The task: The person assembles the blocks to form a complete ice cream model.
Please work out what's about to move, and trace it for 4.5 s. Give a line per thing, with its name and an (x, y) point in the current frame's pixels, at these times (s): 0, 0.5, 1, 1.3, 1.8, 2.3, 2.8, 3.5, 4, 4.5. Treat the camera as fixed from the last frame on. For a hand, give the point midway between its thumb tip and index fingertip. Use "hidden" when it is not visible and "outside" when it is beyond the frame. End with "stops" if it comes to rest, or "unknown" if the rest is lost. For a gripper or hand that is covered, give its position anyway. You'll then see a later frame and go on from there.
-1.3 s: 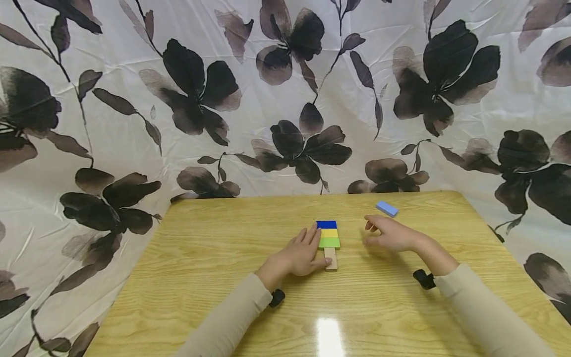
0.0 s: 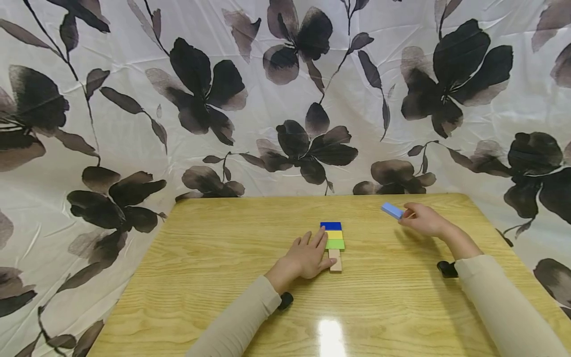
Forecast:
light blue block: (393, 210) (393, 210) (392, 210) (393, 210) (393, 210) (394, 212) (394, 213) (384, 214) (375, 214) (363, 215)
right hand: (391, 212) (394, 212) (389, 214) (387, 213) (387, 213) (388, 215) (388, 217) (378, 218) (370, 218) (358, 218)

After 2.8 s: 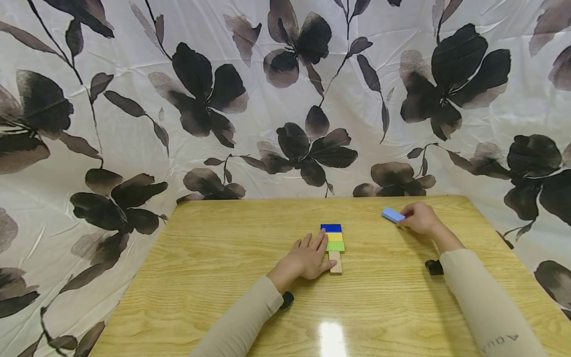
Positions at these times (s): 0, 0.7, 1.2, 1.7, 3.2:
light blue block: (393, 215) (384, 216) (375, 216) (362, 216) (337, 219)
right hand: (388, 219) (378, 220) (370, 220) (358, 220) (333, 220)

